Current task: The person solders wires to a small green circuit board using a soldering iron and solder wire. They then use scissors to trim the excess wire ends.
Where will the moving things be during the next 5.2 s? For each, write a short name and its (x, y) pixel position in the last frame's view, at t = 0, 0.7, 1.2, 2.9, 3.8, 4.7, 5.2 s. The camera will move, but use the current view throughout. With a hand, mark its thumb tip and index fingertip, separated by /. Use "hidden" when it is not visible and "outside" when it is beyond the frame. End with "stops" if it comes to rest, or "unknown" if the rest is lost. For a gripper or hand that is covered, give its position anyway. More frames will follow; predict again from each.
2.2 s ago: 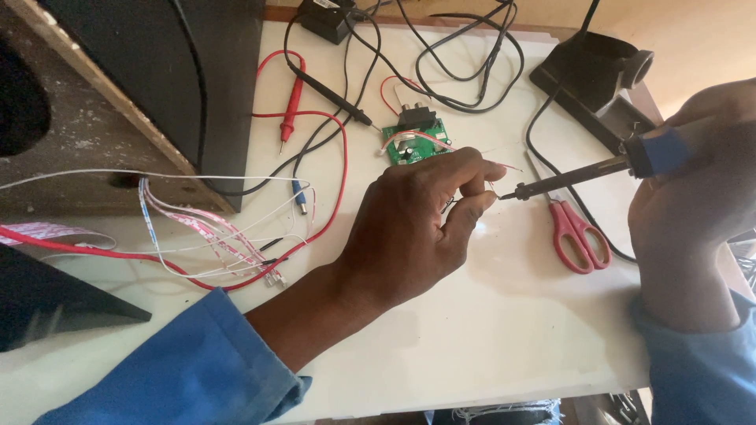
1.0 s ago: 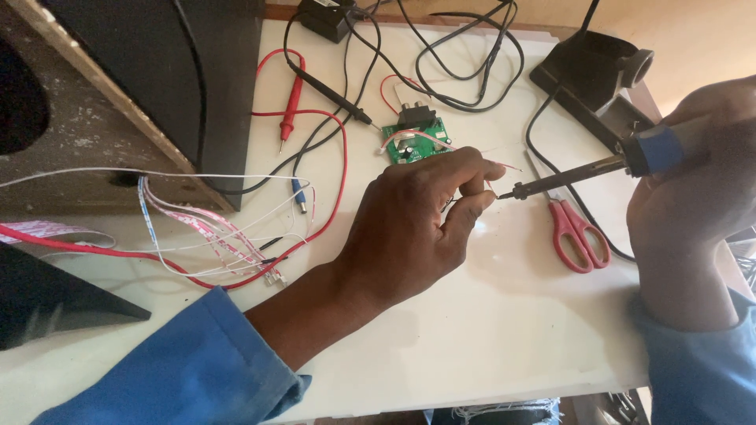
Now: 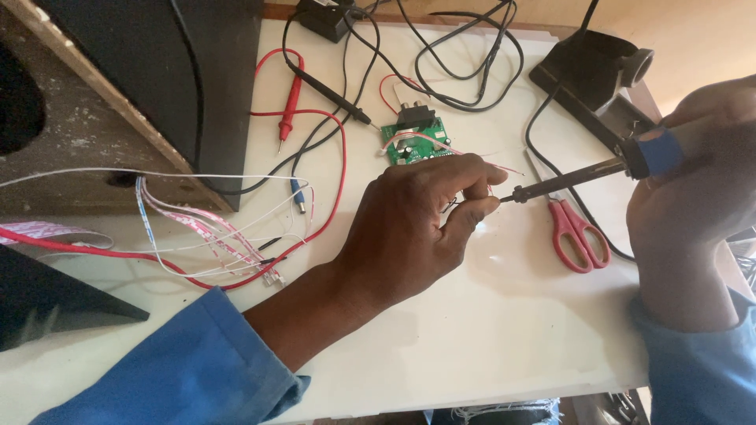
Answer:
blue-handled soldering iron: (647, 156) (647, 155) (645, 155) (739, 38) (588, 58) (616, 62) outside
thin white wires: (278, 213) (278, 213) (279, 212) (266, 205) (284, 204) (474, 149) (505, 119)
coil of solder wire: (450, 204) (450, 203) (448, 203) (433, 193) (420, 235) (406, 157) (398, 113)
thin red wire: (508, 170) (507, 169) (507, 166) (486, 144) (486, 180) (480, 204) (480, 204)
left hand: (487, 198)/(478, 204) (487, 196)/(484, 198) (487, 191)/(468, 203) (472, 178)/(455, 193) (463, 136)/(455, 147) (427, 118)/(436, 96) (488, 144)/(473, 174)
right hand: (697, 118)/(672, 142) (700, 115)/(676, 142) (694, 120)/(674, 151) outside (487, 156)/(577, 73) (519, 142)/(625, 71) (749, 68)/(733, 81)

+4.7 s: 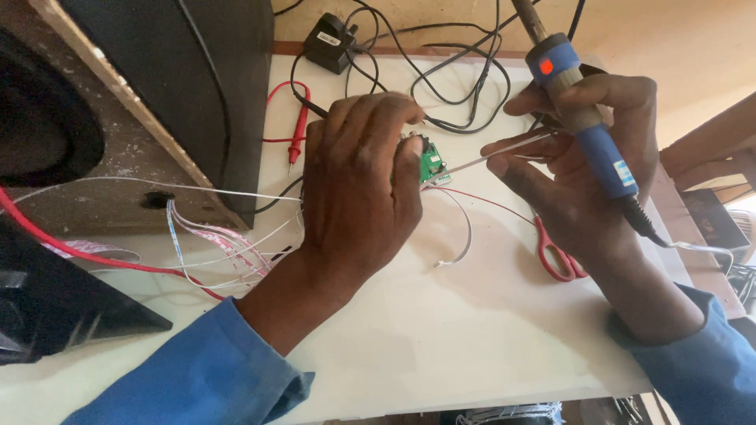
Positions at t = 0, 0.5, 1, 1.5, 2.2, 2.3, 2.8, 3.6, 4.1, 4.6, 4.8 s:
blue-handled soldering iron: (569, 94) (706, 52) (705, 112) (645, 121) stops
red-handled scissors: (553, 251) (553, 251) (553, 251) (553, 251) (530, 233) (535, 223) (495, 180) (487, 206) stops
thin white wires: (455, 169) (480, 143) (446, 128) (448, 137) (431, 142) (433, 130) (456, 159) (444, 166) stops
coil of solder wire: (377, 186) (360, 156) stops
left hand: (413, 143)/(420, 123) (465, 164)/(456, 191) (436, 152)/(435, 165) (436, 168)/(441, 161) (422, 168)/(421, 173) (429, 152)/(419, 175) (446, 173)/(442, 201) (432, 160)/(436, 188) (434, 161)/(437, 187) (434, 161)/(443, 188) (436, 164)/(445, 190)
right hand: (494, 162)/(575, 103) (695, 93)/(685, 104) (748, 115)/(707, 116) (586, 162)/(597, 177) (553, 252)/(553, 251) (558, 242)/(548, 230) (523, 220)/(497, 178) (529, 246)/(498, 202) (524, 245)/(498, 206) (520, 241)/(497, 205) (520, 240)/(498, 202)

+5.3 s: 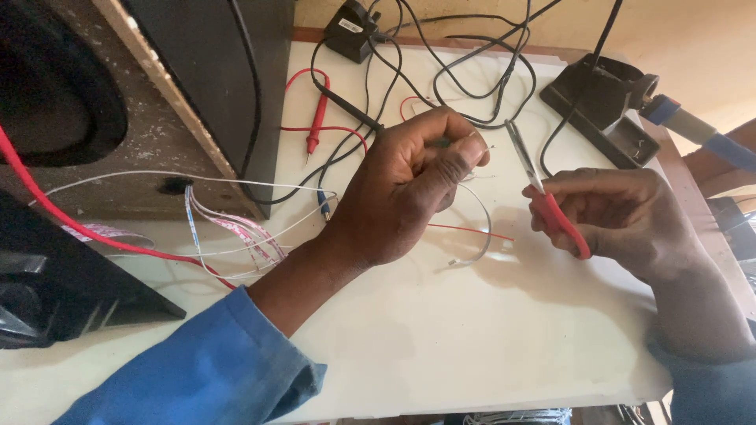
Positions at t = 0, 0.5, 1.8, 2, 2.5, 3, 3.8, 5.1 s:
blue-handled soldering iron: (688, 124) (688, 124) (688, 124) (688, 124) (690, 115) (737, 84) (680, 154) (640, 202)
red-handled scissors: (545, 203) (531, 213) (556, 195) (553, 196) (561, 203) stops
thin white wires: (482, 144) (481, 142) (452, 126) (458, 136) (465, 145) (472, 152) (463, 154) (455, 147)
left hand: (478, 148)/(475, 172) (474, 144)/(472, 166) (455, 137)/(445, 165) (460, 151)/(449, 173) (468, 160)/(461, 178) (473, 166)/(462, 183) (467, 168)/(453, 184) (460, 163)/(447, 182)
right hand: (558, 237)/(538, 192) (548, 243)/(524, 201) (569, 211)/(574, 200) (579, 196)/(565, 210) (736, 104)/(706, 119) outside/(730, 112) (739, 152)/(705, 147) (665, 219)/(660, 187)

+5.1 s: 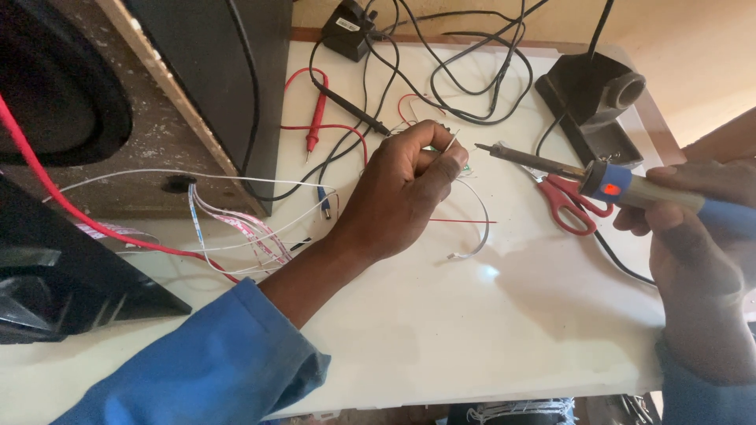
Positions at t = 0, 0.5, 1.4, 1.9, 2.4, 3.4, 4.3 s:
blue-handled soldering iron: (638, 191) (639, 191) (740, 89) (739, 131) (663, 131) stops
red-handled scissors: (562, 196) (562, 196) (562, 196) (562, 196) (562, 196) (587, 193) (522, 241)
thin white wires: (454, 141) (454, 141) (455, 144) (454, 142) (455, 140) (458, 146) (467, 157)
left hand: (458, 156)/(447, 175) (460, 155)/(450, 174) (462, 159)/(452, 174) (462, 157)/(452, 175) (462, 157)/(452, 174) (470, 162)/(464, 176) (482, 172)/(479, 187)
right hand: (663, 208)/(658, 176) (667, 209)/(661, 176) (745, 143)/(722, 135) outside/(749, 160) (616, 171)/(610, 178) (612, 222)/(601, 173) (529, 272)/(509, 231)

